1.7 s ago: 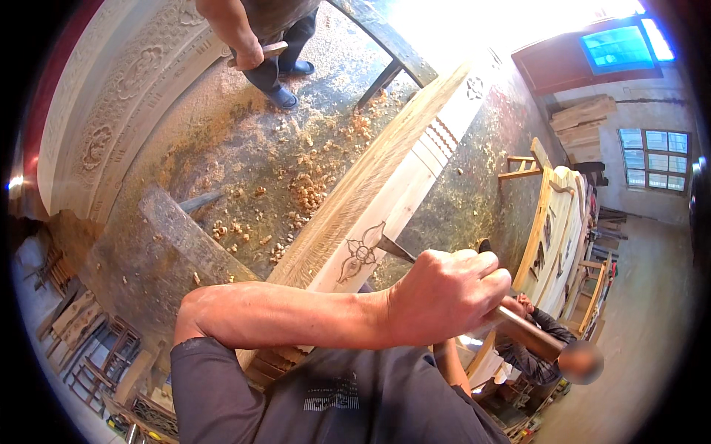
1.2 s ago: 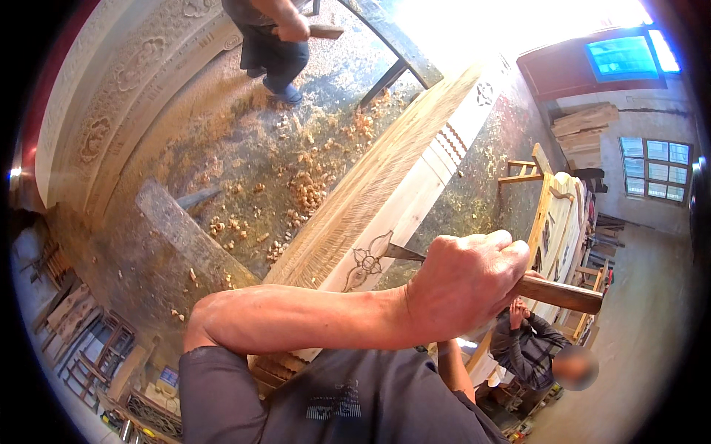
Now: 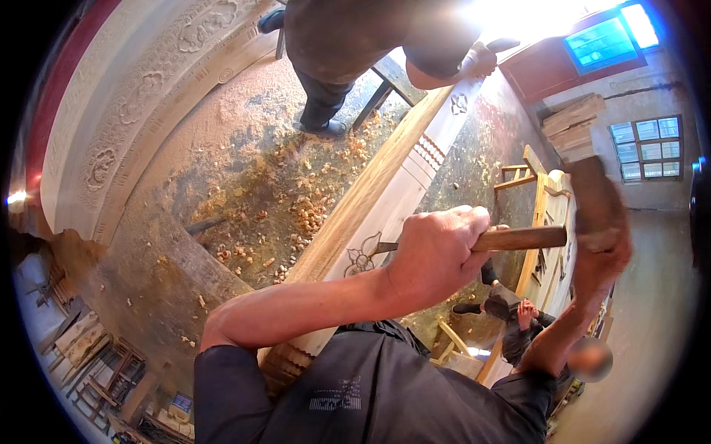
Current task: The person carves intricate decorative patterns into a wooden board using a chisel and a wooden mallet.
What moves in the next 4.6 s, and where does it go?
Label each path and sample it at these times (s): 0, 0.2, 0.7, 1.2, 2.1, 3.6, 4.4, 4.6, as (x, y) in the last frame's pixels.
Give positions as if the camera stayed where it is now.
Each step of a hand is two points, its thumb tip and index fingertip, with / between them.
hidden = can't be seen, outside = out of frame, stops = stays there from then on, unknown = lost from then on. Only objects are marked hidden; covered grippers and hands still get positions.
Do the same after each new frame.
wooden-handled chisel with flared blade: (478, 241) (473, 240) (445, 357) (438, 352) (432, 353) (337, 205) stops
wooden mallet: (597, 211) (590, 238) (508, 251) (422, 288) (409, 305) (404, 315) stops
left hand: (482, 245)/(469, 233) (489, 237)/(464, 238) (473, 362)/(445, 349) (462, 357)/(440, 347) (458, 360)/(438, 348) (352, 159)/(344, 215) (369, 164)/(354, 217) (365, 163)/(352, 217)
right hand: (593, 220)/(610, 200) (595, 227)/(610, 200) (479, 265)/(488, 258) (408, 295)/(414, 292) (397, 313)/(402, 311) (393, 327)/(400, 324) stops

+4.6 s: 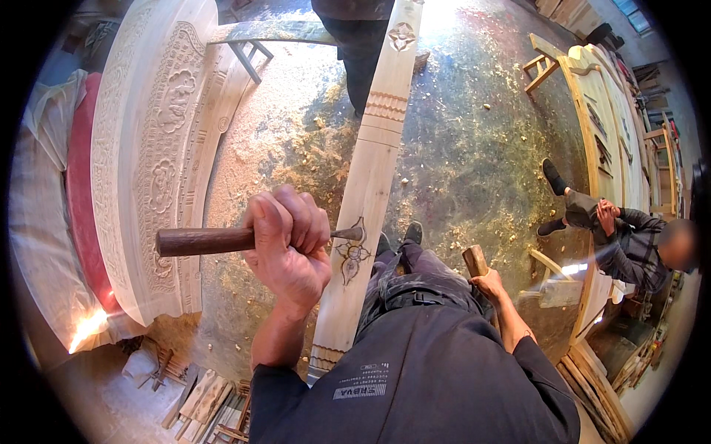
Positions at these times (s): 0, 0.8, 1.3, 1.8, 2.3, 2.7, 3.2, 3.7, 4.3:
wooden-handled chisel with flared blade: (253, 239) (220, 252) (206, 282) (260, 277) (274, 264) (286, 251) (301, 255) (335, 282) (330, 280)
left hand: (246, 199)/(282, 238) (189, 221)/(237, 250) (194, 251)/(229, 275) (277, 256)/(278, 281) (294, 253)/(278, 285) (305, 246)/(304, 250) (326, 248)/(332, 241) (372, 282)/(326, 239) (364, 278)/(324, 241)

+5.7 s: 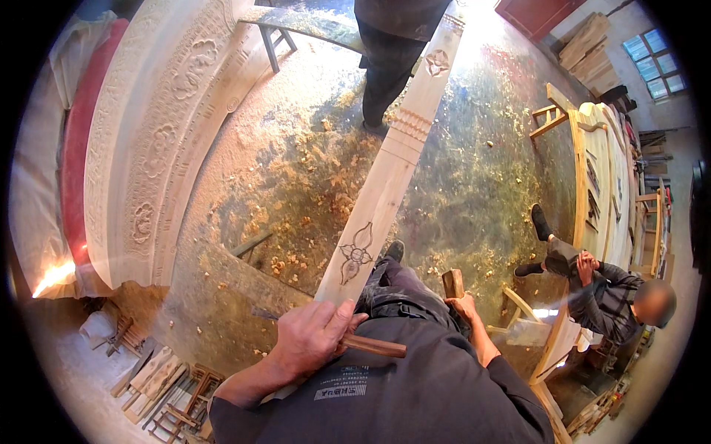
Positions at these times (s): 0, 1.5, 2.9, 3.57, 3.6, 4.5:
wooden-handled chisel with flared blade: (339, 337) (342, 339) (427, 335) (492, 300) (502, 295) (589, 200)
wooden mallet: (454, 287) (456, 287) (470, 280) (471, 290) (472, 293) hidden
left hand: (358, 321)/(352, 304) (356, 316)/(348, 302) (419, 325)/(415, 308) (468, 299)/(475, 286) (472, 297)/(479, 285) (561, 206)/(567, 201)
right hand: (447, 300)/(452, 299) (447, 300)/(454, 299) (463, 290)/(468, 290) (466, 301)/(467, 302) (465, 303)/(466, 304) unknown

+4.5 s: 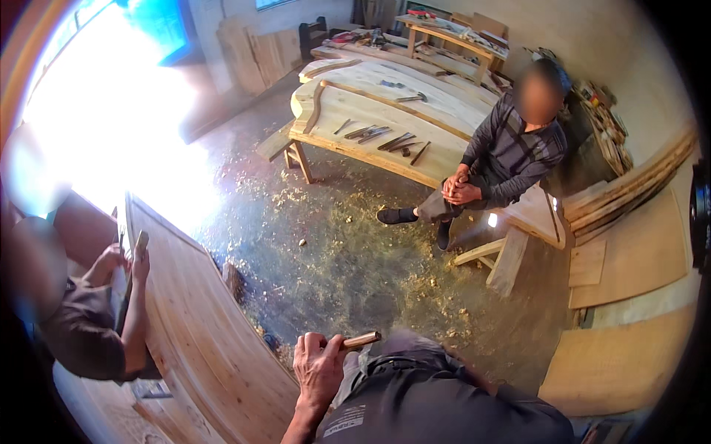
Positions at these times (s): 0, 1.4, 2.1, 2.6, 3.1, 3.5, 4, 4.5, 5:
wooden-handled chisel with flared blade: (339, 345) (374, 156) (380, 145) stops
wooden mallet: hidden hidden hidden hidden hidden hidden hidden (431, 287) (424, 176)
slim dark-handled chisel: hidden (395, 148) (395, 148) (395, 148) (388, 146) (392, 147) (392, 145) (392, 139) (349, 165)
left hand: (344, 348)/(341, 338) (369, 172)/(373, 173) (376, 157)/(380, 153) (383, 155)/(383, 153) (383, 149)/(381, 145) (388, 148)/(385, 148) (397, 145)/(396, 146) (393, 137)/(390, 139) (345, 166)/(343, 177)

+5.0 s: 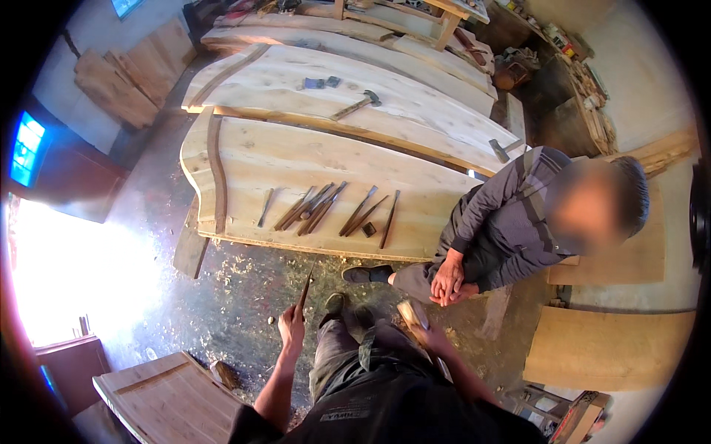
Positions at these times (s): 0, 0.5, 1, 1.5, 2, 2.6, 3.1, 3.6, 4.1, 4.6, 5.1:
wooden mallet: (414, 322) (345, 232) (341, 218) (332, 218) (332, 218) (332, 218) hidden hidden hidden hidden hidden
slim dark-handled chisel: (302, 297) (296, 376) (306, 403) (302, 411) (285, 421) outside outside outside outside outside outside
left hand: (298, 305)/(301, 316) (298, 391)/(308, 393) (314, 414)/(323, 414) (323, 422)/(319, 419) (311, 430)/(303, 426) outside outside outside outside outside outside
right hand: (411, 326)/(414, 329) (334, 236)/(338, 238) (327, 218)/(346, 217) (337, 208)/(341, 210) (349, 249)/(348, 250) outside outside outside outside outside outside

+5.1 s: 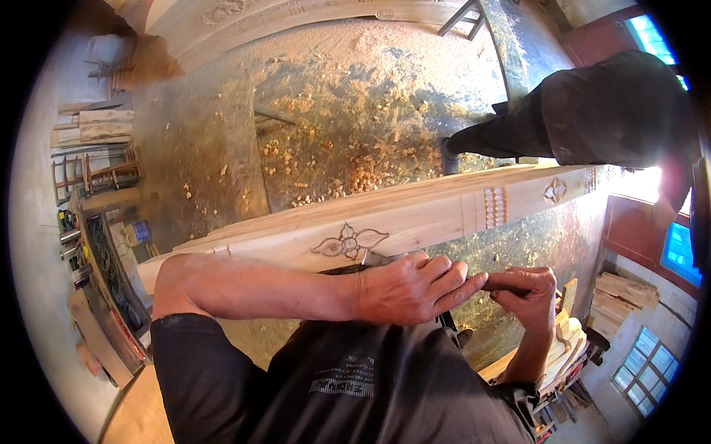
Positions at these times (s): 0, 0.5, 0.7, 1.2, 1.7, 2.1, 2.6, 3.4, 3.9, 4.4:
left hand: (442, 296)/(479, 275) (443, 291)/(480, 266) (444, 291)/(479, 265) (441, 294)/(479, 268) (442, 291)/(478, 267) (441, 288)/(478, 263) (437, 285)/(474, 257) (440, 296)/(475, 276) (445, 290)/(479, 266) (434, 277)/(469, 261)
right hand: (495, 295)/(488, 276) (498, 287)/(490, 268) (496, 287)/(489, 268) (492, 293)/(487, 275) (534, 284)/(514, 260) (607, 282)/(567, 243) (605, 277)/(563, 239) (485, 304)/(485, 283) (489, 296)/(489, 278) (485, 293)/(483, 276)

